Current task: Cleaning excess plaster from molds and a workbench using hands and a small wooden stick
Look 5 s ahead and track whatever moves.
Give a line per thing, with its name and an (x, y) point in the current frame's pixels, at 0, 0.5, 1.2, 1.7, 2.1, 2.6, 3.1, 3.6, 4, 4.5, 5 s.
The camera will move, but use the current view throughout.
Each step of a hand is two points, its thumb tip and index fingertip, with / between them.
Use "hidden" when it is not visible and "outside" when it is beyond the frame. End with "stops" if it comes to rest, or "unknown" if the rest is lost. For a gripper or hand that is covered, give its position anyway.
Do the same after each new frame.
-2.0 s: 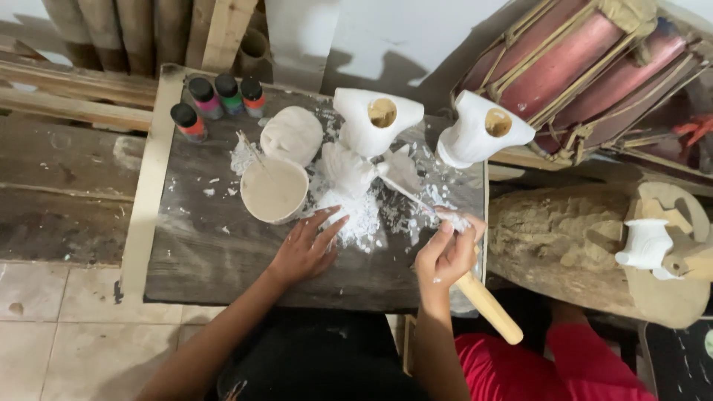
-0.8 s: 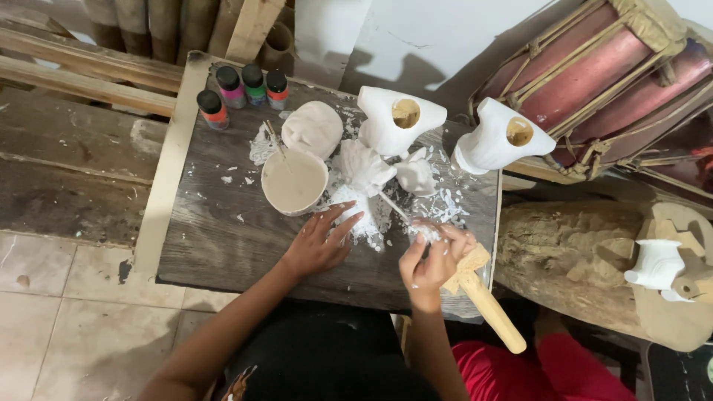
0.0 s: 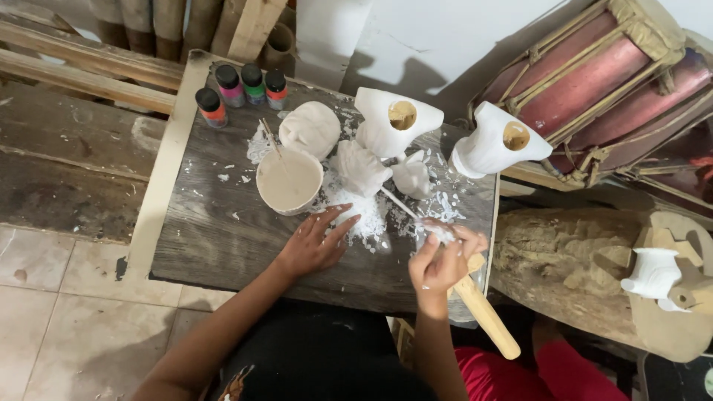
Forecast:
thin plaster-coated wooden stick: (413, 214) (395, 212) (382, 209) (317, 196) (272, 176) (359, 179) (393, 173) (377, 181) (373, 180) (358, 189) (367, 193)
left hand: (345, 235)/(362, 217) (346, 234)/(363, 216) (341, 234)/(359, 218) (333, 248)/(346, 234) (331, 257)/(329, 244) (324, 238)/(346, 219) (317, 238)/(338, 225) (311, 239)/(319, 221) (292, 198)/(258, 144) (324, 201)/(308, 136) (316, 197)/(305, 138)
right hand: (435, 235)/(434, 237) (412, 229)/(408, 229) (397, 227)/(395, 225) (343, 205)/(337, 199) (274, 183)/(269, 183) (397, 186)/(392, 181) (418, 190)/(412, 186) (393, 194)/(392, 212) (391, 194)/(389, 208) (371, 205)/(369, 211) (379, 214)/(379, 215)

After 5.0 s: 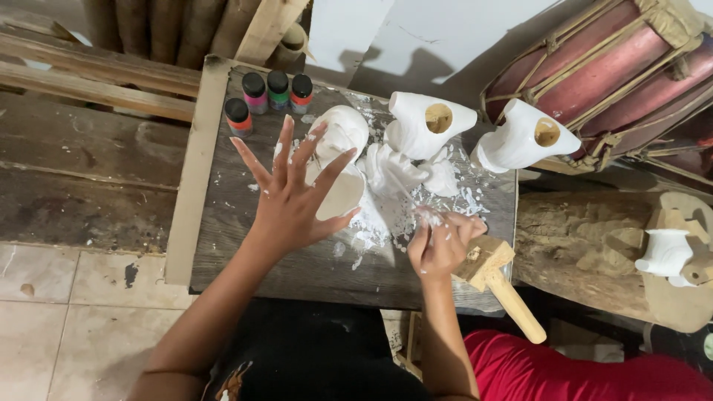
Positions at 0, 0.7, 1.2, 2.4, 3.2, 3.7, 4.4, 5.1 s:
thin plaster-coated wooden stick: (410, 198) (407, 185) (407, 188) (398, 196) (392, 203) (412, 210) (429, 204) (351, 184)
left hand: (366, 208)/(356, 152) (360, 205)/(351, 152) (356, 212)/(352, 157) (354, 212)/(353, 155) (353, 215)/(355, 160) (350, 218)/(353, 160) (353, 218)/(350, 172) (364, 222)/(340, 163)
right hand: (425, 219)/(422, 220) (417, 200)/(416, 210) (420, 199)/(417, 209) (419, 226)/(404, 226) (408, 230)/(397, 221) (426, 238)/(420, 248) (443, 220)/(439, 234) (356, 194)/(348, 185)

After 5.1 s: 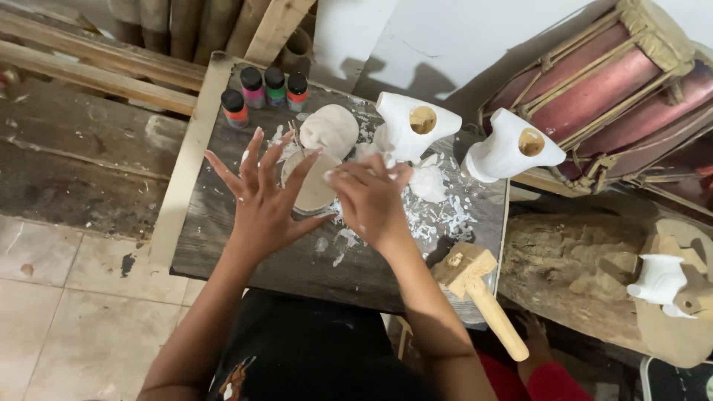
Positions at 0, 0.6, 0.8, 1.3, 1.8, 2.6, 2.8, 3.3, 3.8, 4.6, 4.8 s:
thin plaster-coated wooden stick: (330, 176) (382, 183) (425, 177) (440, 167) (437, 165) (440, 161) (442, 163) (438, 166) (422, 168) (395, 196) (389, 213)
left hand: (339, 213)/(318, 153) (346, 221)/(318, 156) (351, 222)/(323, 158) (349, 218)/(321, 159) (355, 217)/(328, 157) (372, 216)/(352, 153) (372, 217)/(353, 159) (370, 222)/(347, 162) (366, 224)/(347, 162) (350, 230)/(346, 168) (339, 238)/(341, 170)
right hand: (335, 187)/(327, 177) (429, 187)/(411, 171) (478, 175)/(466, 177) (478, 170)/(468, 172) (473, 170)/(468, 174) (479, 168)/(476, 183) (478, 167)/(463, 162) (476, 169)/(477, 186) (437, 171)/(435, 179) (419, 206)/(407, 206) (403, 225)/(398, 221)

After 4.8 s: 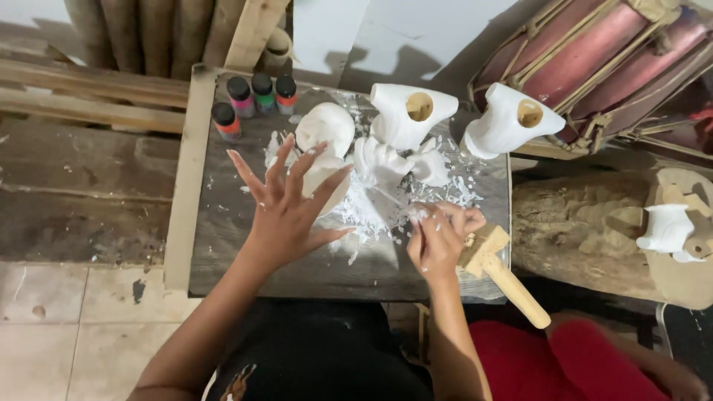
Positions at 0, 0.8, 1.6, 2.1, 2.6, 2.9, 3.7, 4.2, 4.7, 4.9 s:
thin plaster-coated wooden stick: (401, 205) (382, 205) (363, 198) (381, 216) (424, 215) (432, 212) (431, 208) (434, 207) (440, 207) (441, 204)
white carved puppet head with ornate crown: (380, 163) (380, 163) (380, 163) (380, 163) (380, 163) (380, 163) (362, 153) stops
left hand: (359, 238)/(350, 170) (339, 241)/(331, 175) (334, 239)/(327, 173) (341, 234)/(328, 174) (355, 233)/(343, 178) (358, 232)/(344, 176) (387, 174)/(422, 153) (394, 164)/(418, 144) (383, 177)/(415, 154) (381, 177)/(414, 157)
right hand: (417, 215)/(412, 212) (406, 227)/(395, 220) (369, 213)/(363, 208) (401, 237)/(383, 224) (448, 234)/(438, 237) (457, 231)/(448, 242) (456, 225)/(445, 222) (457, 219)/(447, 215) (460, 215)/(448, 213) (463, 215)/(454, 214)

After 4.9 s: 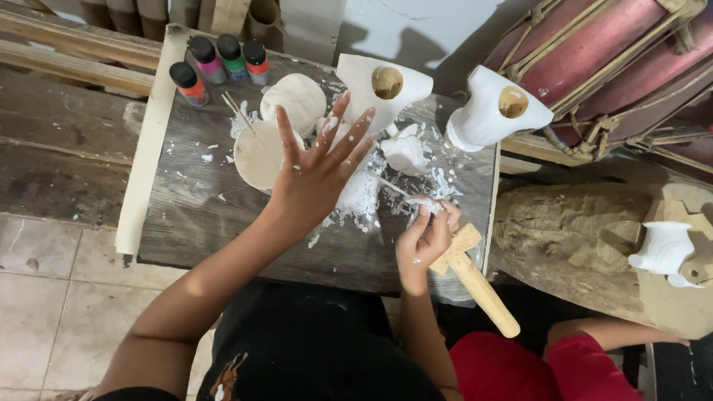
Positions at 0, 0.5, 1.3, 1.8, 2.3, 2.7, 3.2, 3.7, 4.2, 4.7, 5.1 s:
thin plaster-coated wooden stick: (404, 194) (404, 193) (393, 195) (398, 200) (395, 199) (414, 188) (417, 192) (428, 201) (438, 204) (449, 195) (410, 214)
white carved puppet head with ornate crown: (330, 130) (342, 137) (346, 147) (343, 150) (335, 152) (332, 158) (335, 173) (344, 202) (347, 190) stops
left hand: (336, 157)/(370, 137) (334, 161)/(374, 142) (347, 167)/(366, 151) (343, 162)/(354, 162) (320, 158)/(346, 171) (324, 173)/(336, 183) (336, 200)/(351, 196) (367, 228)/(379, 224) (320, 217)/(329, 224) (306, 236)/(295, 221) (297, 234)/(295, 215)
right hand: (426, 208)/(418, 206) (425, 206)/(416, 205) (418, 209)/(417, 201) (415, 209)/(409, 204) (426, 215)/(423, 206) (453, 206)/(444, 206) (454, 205)/(448, 208) (459, 211)/(455, 213) (471, 212)/(466, 218) (483, 186)/(466, 184) (433, 190)/(428, 194)

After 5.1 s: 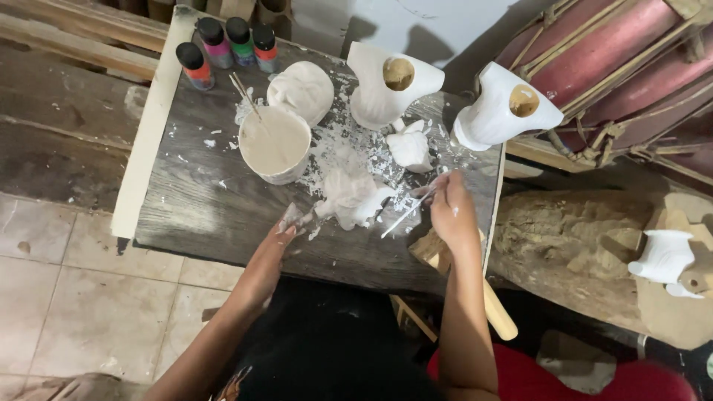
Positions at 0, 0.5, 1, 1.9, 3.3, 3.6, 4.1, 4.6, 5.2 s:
thin plaster-coated wooden stick: (410, 211) (389, 210) (387, 205) (386, 198) (403, 180) (417, 178) (283, 140) (282, 144) (403, 179)
left hand: (296, 226)/(294, 207) (271, 214)/(296, 203) (267, 204)/(295, 200) (266, 206)/(294, 194) (298, 194)/(301, 183) (242, 205)/(254, 179) (254, 179)/(204, 122) (270, 183)/(217, 110) (275, 188)/(205, 125)
right hand: (435, 187)/(429, 192) (419, 180)/(415, 190) (416, 179)/(412, 189) (401, 163)/(399, 168) (429, 152)/(420, 162) (455, 180)/(444, 182) (278, 146)/(281, 145) (283, 148)/(280, 147) (447, 196)/(437, 194)

